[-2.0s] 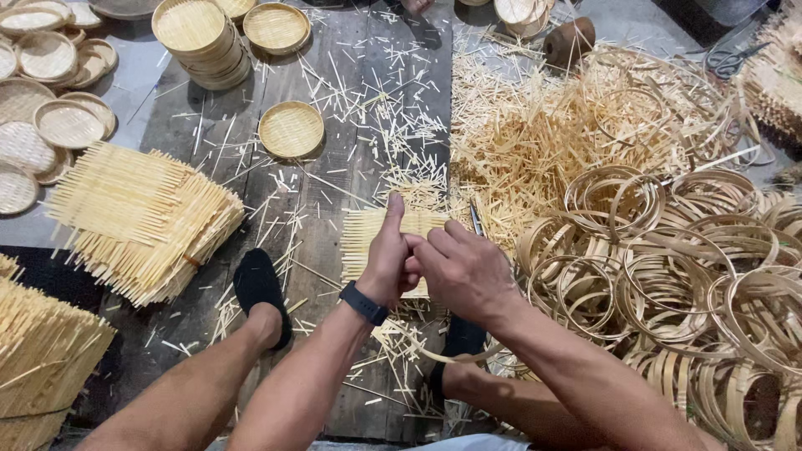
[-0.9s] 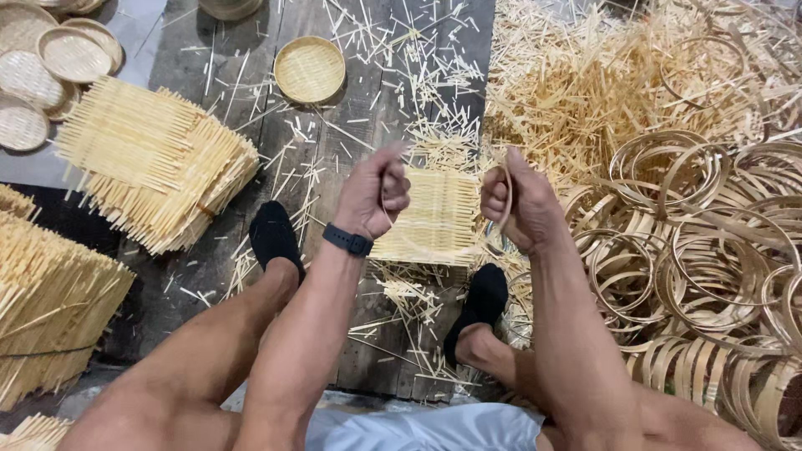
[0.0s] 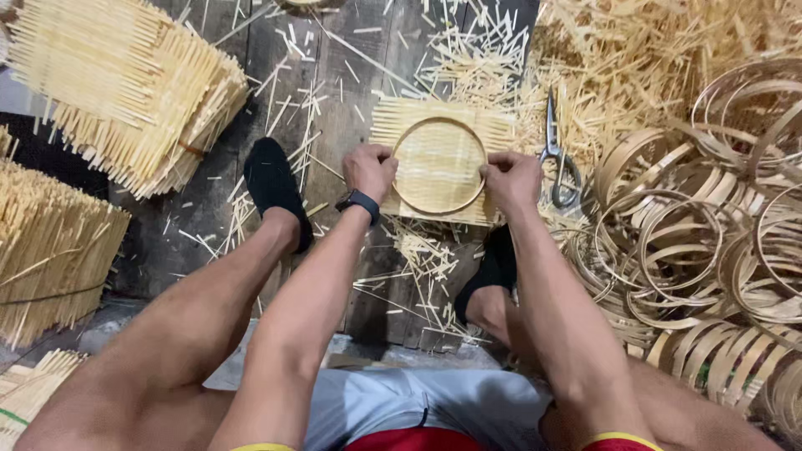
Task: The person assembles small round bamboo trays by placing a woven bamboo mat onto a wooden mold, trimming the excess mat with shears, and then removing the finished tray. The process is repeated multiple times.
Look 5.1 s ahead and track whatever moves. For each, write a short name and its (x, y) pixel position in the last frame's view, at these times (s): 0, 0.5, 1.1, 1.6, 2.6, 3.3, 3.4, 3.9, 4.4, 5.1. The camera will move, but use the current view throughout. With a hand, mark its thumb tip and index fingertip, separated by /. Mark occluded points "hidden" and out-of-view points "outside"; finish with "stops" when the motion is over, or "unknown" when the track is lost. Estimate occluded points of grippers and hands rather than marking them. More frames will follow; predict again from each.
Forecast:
bamboo rim hoop: (439, 165) (437, 182) (449, 180) (463, 172) (466, 170) (468, 153) (473, 169) (470, 154) (454, 132) (472, 130)
woven bamboo mat for tray: (441, 163) (441, 163) (441, 163) (441, 163) (471, 165) (518, 165) (529, 182) (529, 151) (510, 128) (517, 143)
round wooden mold: hidden hidden hidden hidden hidden (466, 146) (472, 166) (470, 153) (454, 132) (473, 129)
metal shears: (555, 157) (555, 157) (555, 157) (555, 157) (555, 157) (555, 157) (602, 166) (580, 168) (551, 199) (559, 136)
left hand: (393, 163)/(389, 157) (397, 174)/(394, 162) (406, 173)/(399, 167) (446, 127)/(446, 118) (477, 115)/(470, 120) (461, 196)/(479, 182) (459, 218)/(474, 203) (495, 168)/(471, 103) (486, 138)/(440, 91) (488, 159)/(485, 96)
right hand: (482, 169)/(487, 162) (486, 176)/(492, 169) (495, 177)/(499, 172) (466, 205)/(462, 210) (503, 140)/(505, 143) (570, 212)/(572, 198) (550, 202)/(562, 186) (559, 202)/(578, 187) (526, 222)/(544, 208) (536, 166)/(568, 167)

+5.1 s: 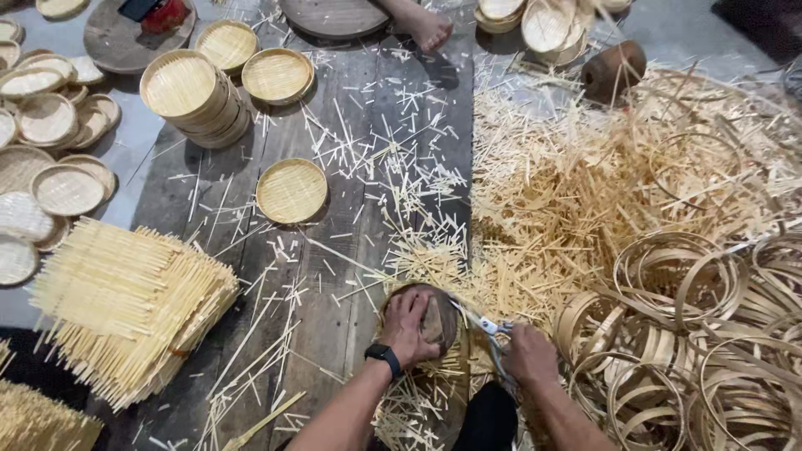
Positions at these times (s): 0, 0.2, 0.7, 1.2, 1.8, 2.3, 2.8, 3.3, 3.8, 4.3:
bamboo rim hoop: (420, 322) (425, 326) (424, 325) (420, 336) (424, 333) (417, 342) (418, 330) (423, 342) (418, 339) (411, 344)
woven bamboo mat for tray: (456, 338) (458, 343) (457, 338) (459, 346) (462, 353) (457, 353) (457, 346) (460, 354) (457, 350) (450, 356)
round wooden mold: (421, 321) (424, 326) (423, 324) (420, 335) (423, 333) (416, 341) (418, 329) (423, 343) (418, 338) (410, 345)
metal shears: (490, 330) (480, 326) (482, 320) (486, 327) (476, 319) (480, 337) (475, 324) (476, 329) (475, 327) (474, 337)
left hand: (438, 346)/(427, 294) (435, 357)/(439, 300) (434, 355)/(423, 301) (417, 354)/(433, 311) (436, 364)/(437, 313) (407, 362)/(434, 312) (432, 344)/(402, 296) (427, 365)/(424, 309) (441, 362)/(438, 322) (418, 380)/(439, 348)
right hand: (483, 347)/(513, 344) (481, 347)/(508, 323) (507, 339)/(510, 329) (498, 346)/(507, 329) (483, 344)/(505, 315) (489, 347)/(498, 337) (490, 351)/(504, 334) (489, 356)/(498, 339) (484, 343)/(497, 326) (492, 349)/(496, 340)

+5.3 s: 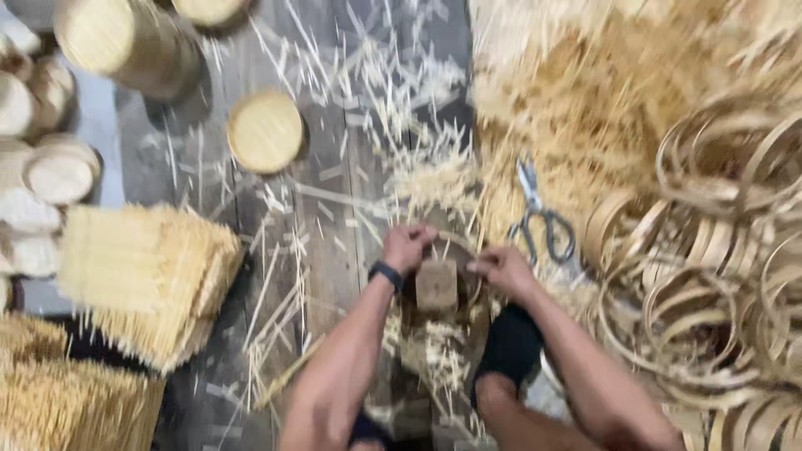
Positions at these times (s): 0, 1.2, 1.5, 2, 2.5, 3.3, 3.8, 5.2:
woven bamboo mat for tray: hidden hidden hidden (449, 260) (415, 239) (251, 136) (264, 142) (266, 116)
round wooden mold: (437, 283) (442, 258) (441, 260) (480, 281) (511, 283) (539, 307) (533, 314) (444, 265)
left hand: (431, 233)/(428, 231) (427, 285)/(432, 278) (417, 283)/(417, 272) (418, 240)/(430, 257) (451, 265)/(447, 242) (282, 183)/(278, 164) (292, 183)/(286, 163) (145, 319)/(139, 333)
right hand: (468, 268)/(473, 265) (476, 278)/(476, 283) (480, 268)/(489, 265) (486, 262)/(485, 260) (534, 271)/(523, 259) (561, 301)/(544, 291) (552, 303)/(536, 289) (499, 290)/(493, 295)

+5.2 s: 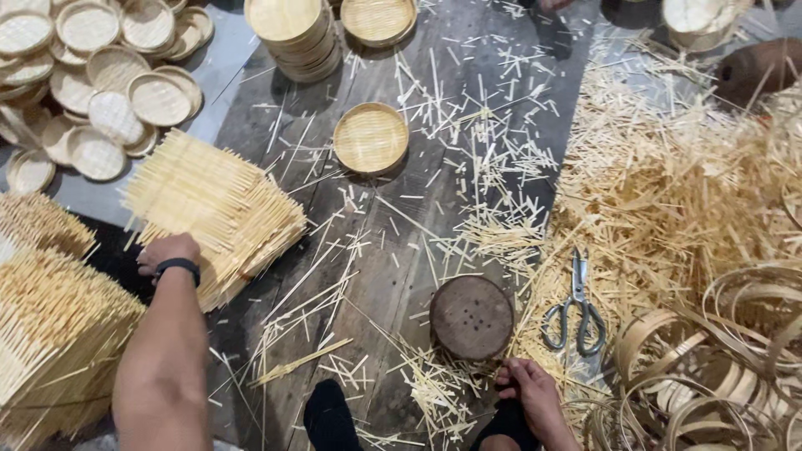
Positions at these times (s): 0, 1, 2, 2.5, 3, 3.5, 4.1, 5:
woven bamboo mat for tray: (190, 190) (489, 332) (495, 326) (469, 295) (466, 298) (466, 292) (469, 277) (477, 333)
left hand: (179, 239)/(164, 249) (458, 259)/(457, 255) (463, 261)/(471, 244) (419, 289)/(412, 278) (416, 288)/(405, 274) (438, 332)/(438, 332) (441, 321)/(442, 319) (517, 309)/(526, 321)
right hand: (515, 362)/(505, 364) (513, 324)/(500, 305) (523, 335)/(515, 307) (500, 317)/(511, 309) (500, 316)/(509, 306) (492, 312)/(504, 303) (512, 301)/(526, 297) outside

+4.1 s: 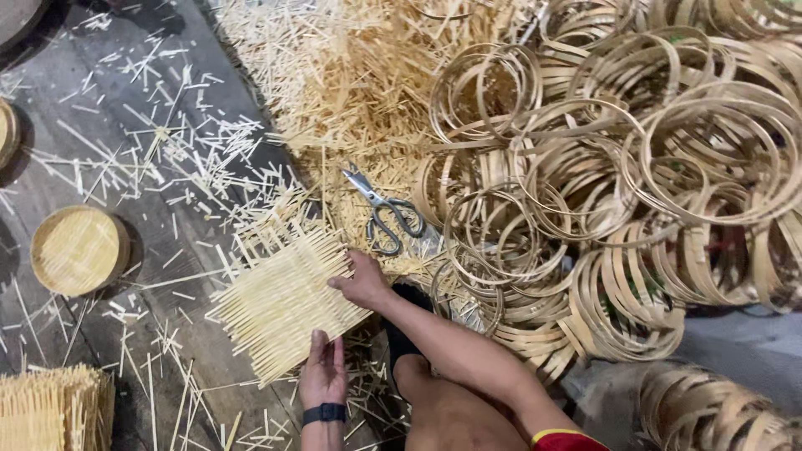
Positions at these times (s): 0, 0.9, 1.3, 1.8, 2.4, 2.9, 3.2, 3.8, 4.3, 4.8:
woven bamboo mat for tray: (286, 298) (201, 440) stops
bamboo rim hoop: hidden (371, 416) (313, 431) (324, 435) (313, 425) (266, 424) (260, 405) (284, 348) (291, 352) (289, 355)
left hand: (317, 339)/(319, 335) (253, 351)/(290, 333) (203, 414)/(220, 410) (241, 389)/(251, 392) (218, 382)/(243, 405) (173, 395)/(175, 422) (169, 391)/(174, 422) (244, 368)/(231, 361) (256, 368)/(245, 368) (251, 377)/(243, 377)
right hand: (329, 281)/(341, 262) (452, 403)/(430, 412) (277, 357)/(272, 343) (244, 408)/(251, 399) (248, 404)/(256, 380) (259, 361)/(259, 365) (277, 340)/(283, 344) (317, 319)/(314, 305) (324, 317)/(332, 314) (316, 328)/(319, 319)

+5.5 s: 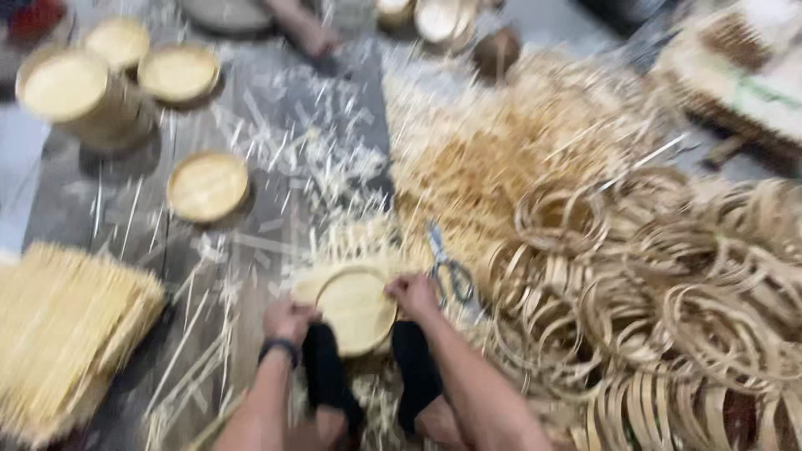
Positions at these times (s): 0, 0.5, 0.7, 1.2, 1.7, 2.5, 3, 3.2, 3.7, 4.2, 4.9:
round wooden mold: hidden hidden hidden hidden hidden hidden (357, 311) (359, 328) (357, 311) (339, 308) (350, 323)
metal shears: (446, 268) (446, 268) (446, 268) (446, 268) (446, 268) (446, 268) (446, 268) (444, 276) (439, 285) (438, 336) (412, 318)
woven bamboo mat for tray: (355, 303) (355, 303) (355, 303) (355, 303) (355, 303) (367, 310) (385, 285) (382, 295) (370, 274) (351, 273) (348, 291)
bamboo rim hoop: (355, 311) (355, 308) (352, 304) (355, 308) (359, 304) (366, 314) (357, 314) (359, 329) (357, 311) (338, 308) (350, 322)
left hand: (319, 315)/(309, 309) (314, 300)/(307, 295) (344, 270)/(344, 259) (349, 264)/(349, 257) (354, 260)/(350, 260) (363, 275)/(356, 268) (370, 356)/(384, 343) (370, 350)/(381, 317) (383, 337)/(356, 289) (361, 330)/(321, 290) (375, 341)/(338, 301)
right hand: (389, 290)/(395, 293) (391, 291)/(401, 290) (356, 334)/(355, 347) (365, 335)/(359, 334) (361, 340)/(364, 358) (391, 285)/(398, 286) (475, 289)/(477, 291) (444, 310)/(454, 290) (434, 322)/(455, 303) (435, 357)/(450, 352) (420, 334)/(438, 317)

